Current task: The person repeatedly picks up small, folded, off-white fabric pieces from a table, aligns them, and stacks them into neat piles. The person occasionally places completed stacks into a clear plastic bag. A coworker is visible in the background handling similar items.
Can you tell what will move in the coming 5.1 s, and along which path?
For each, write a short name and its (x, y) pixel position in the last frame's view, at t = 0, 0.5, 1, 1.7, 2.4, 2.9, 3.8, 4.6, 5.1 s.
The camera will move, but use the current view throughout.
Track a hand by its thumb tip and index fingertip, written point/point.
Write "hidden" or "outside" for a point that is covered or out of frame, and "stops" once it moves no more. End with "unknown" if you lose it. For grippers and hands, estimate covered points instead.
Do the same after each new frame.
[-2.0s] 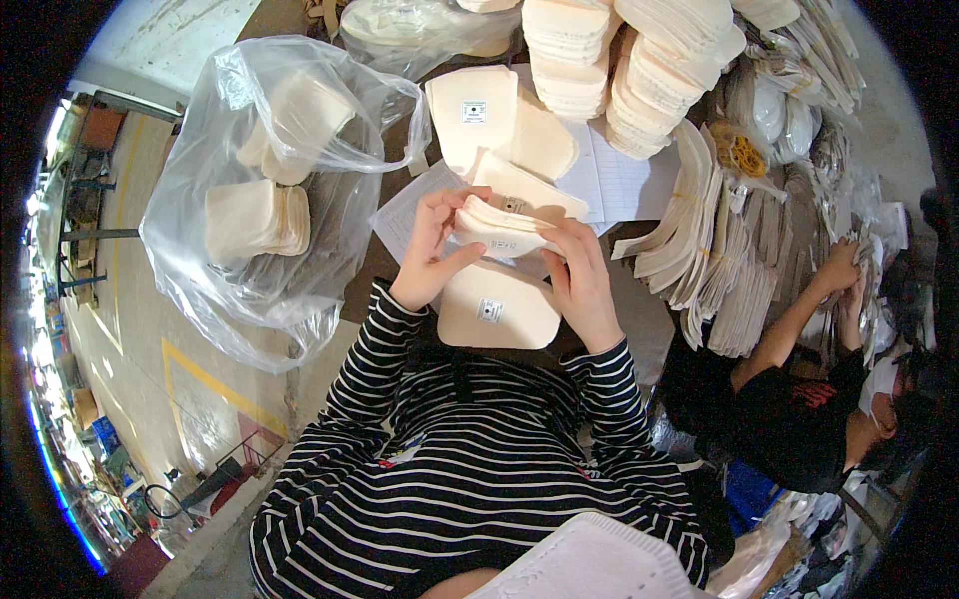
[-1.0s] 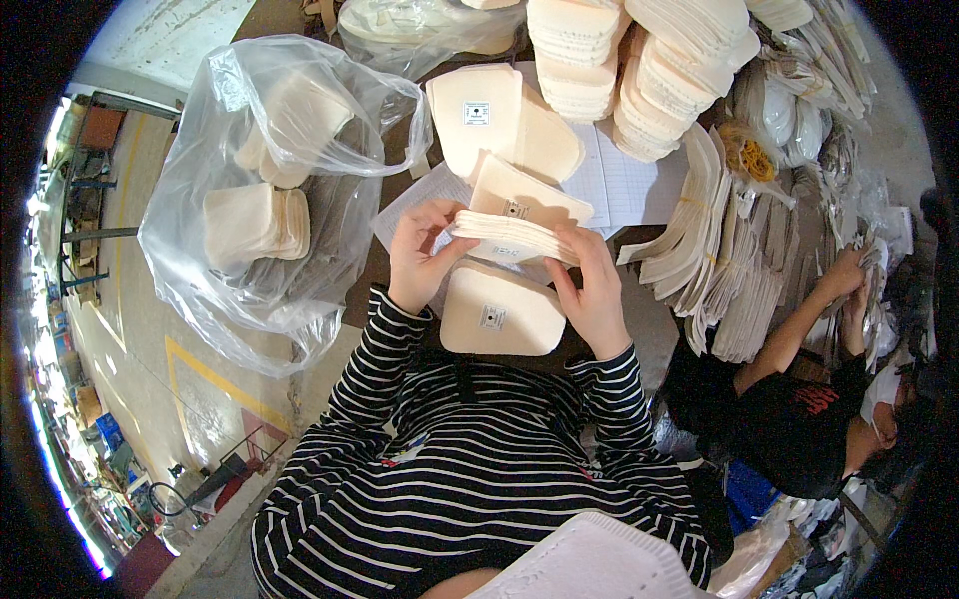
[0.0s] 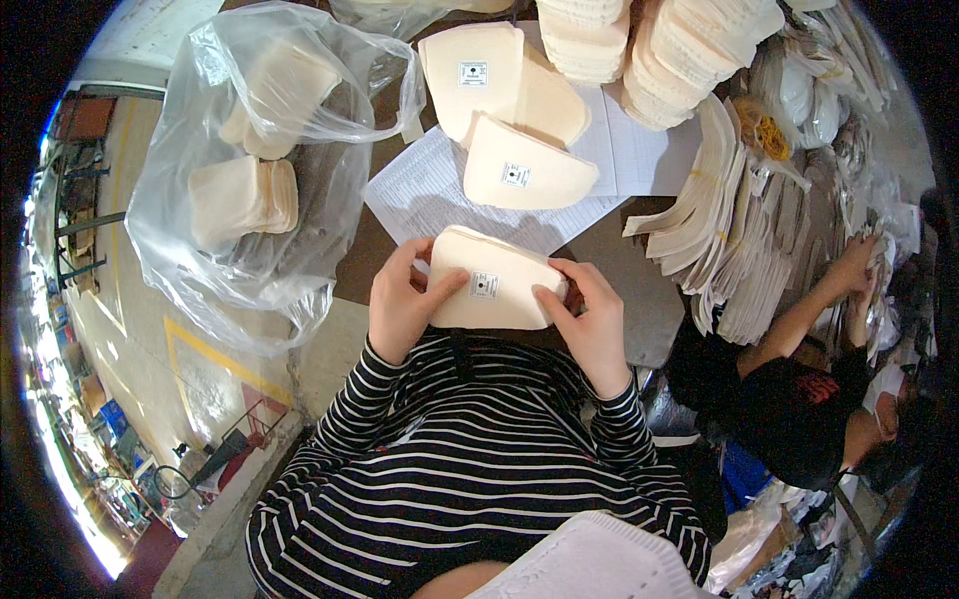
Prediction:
thin batch of off-white fabric pieces: (526, 168) (526, 168) (526, 168) (496, 214) (496, 285) hidden hidden hidden hidden
small batch of labelled off-white fabric pieces: (472, 78) (472, 78) (472, 78) (472, 78) (472, 78) (482, 85) (475, 164) (504, 149) (503, 158)
left hand: (463, 279)/(437, 242) (462, 341)/(517, 253) (478, 339)/(511, 243) (450, 213)/(463, 174) (444, 272)/(425, 222) (460, 99)/(424, 65) (442, 176)/(427, 107) (471, 172)/(444, 127) (470, 154)/(453, 145)
right hand: (539, 294)/(555, 261) (524, 335)/(527, 258) (536, 317)/(548, 230) (560, 233)/(547, 207) (555, 294)/(563, 252) (578, 287)/(583, 251) (533, 205)/(531, 155) (558, 184)/(578, 149) (552, 178)/(562, 156)

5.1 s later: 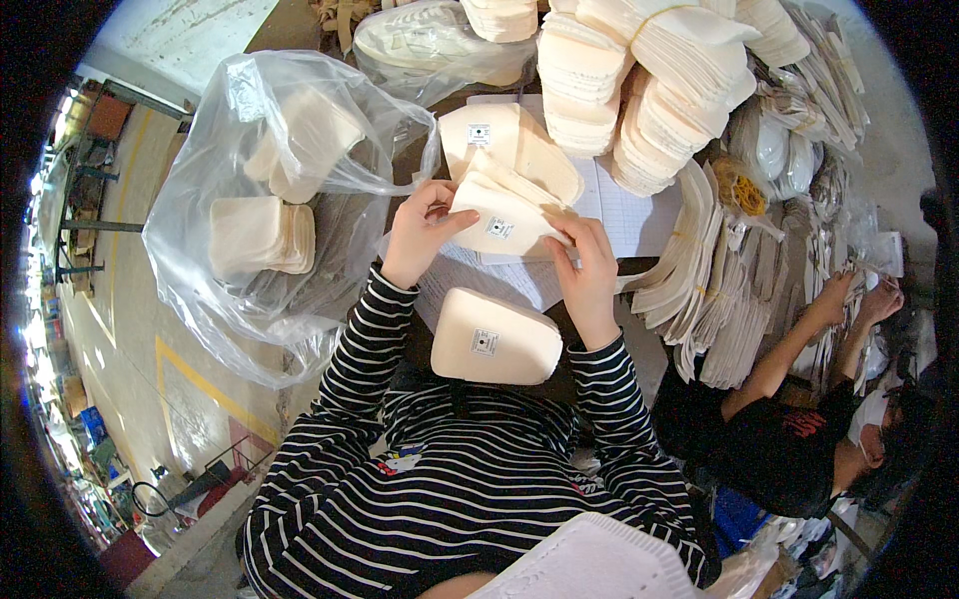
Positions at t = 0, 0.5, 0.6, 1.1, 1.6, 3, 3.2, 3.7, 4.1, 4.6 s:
thick stack of off-white fabric pieces: (496, 338) (496, 338) (496, 338) (496, 338) (496, 338) (495, 346) (493, 337) (493, 344) (491, 359) (491, 328)
small batch of labelled off-white fabric pieces: (506, 222) (505, 218) (503, 218) (492, 223) (475, 230) (494, 340) hidden hidden hidden hidden
left hand: (475, 216)/(460, 207) (472, 212)/(466, 193) (470, 206)/(465, 183) (463, 211)/(465, 178) (446, 229)/(439, 212) (461, 321)/(452, 273) (465, 312)/(454, 261) (473, 348)/(456, 292) (474, 367)/(469, 304) (488, 364)/(466, 242)
right hand: (548, 241)/(557, 220) (550, 237)/(556, 208) (546, 237)/(555, 207) (540, 238)/(548, 216) (522, 256)/(523, 217) (541, 352)/(545, 318) (527, 348)/(550, 293) (520, 357)/(532, 304) (514, 379)/(527, 320) (526, 358)/(531, 294)

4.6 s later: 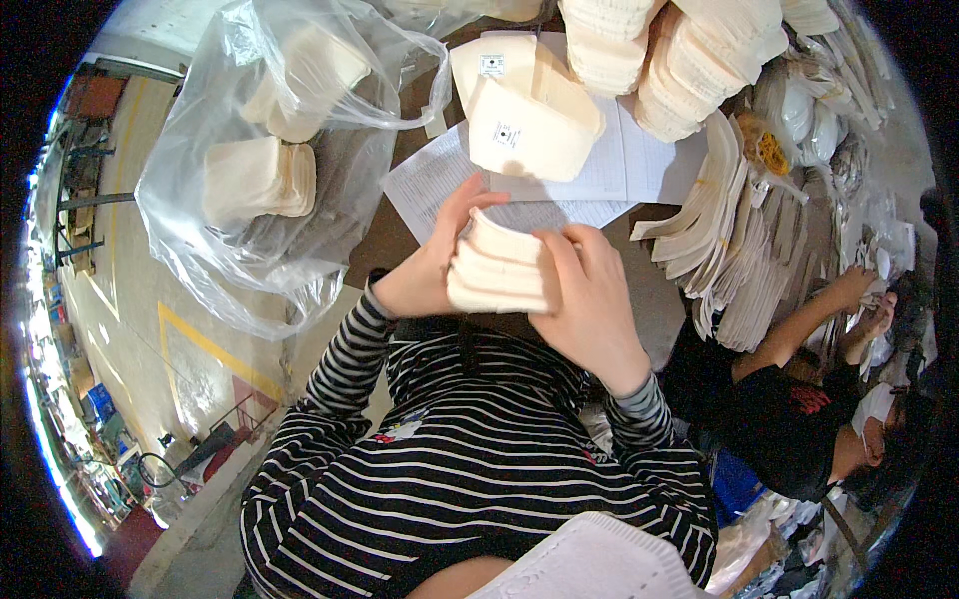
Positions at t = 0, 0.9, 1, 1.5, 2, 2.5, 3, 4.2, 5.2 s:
thick stack of off-white fabric pieces: (503, 270) (518, 244) (518, 245) (513, 246) (535, 237) (467, 44) (473, 70) (464, 76) (472, 68)
left hand: (500, 309)/(478, 178) (501, 284)/(493, 210) (504, 286)/(498, 216) (509, 281)/(497, 171) (520, 284)/(492, 176) (408, 79)/(489, 38) (443, 74)/(489, 58) (439, 85)/(475, 70) (439, 68)/(490, 53)
right hand: (540, 304)/(547, 234) (536, 285)/(566, 200) (534, 285)/(567, 200) (538, 289)/(552, 208) (543, 280)/(576, 220) (502, 106)/outside (530, 57)/(537, 28) (508, 70)/(512, 55) (517, 74)/(519, 51)

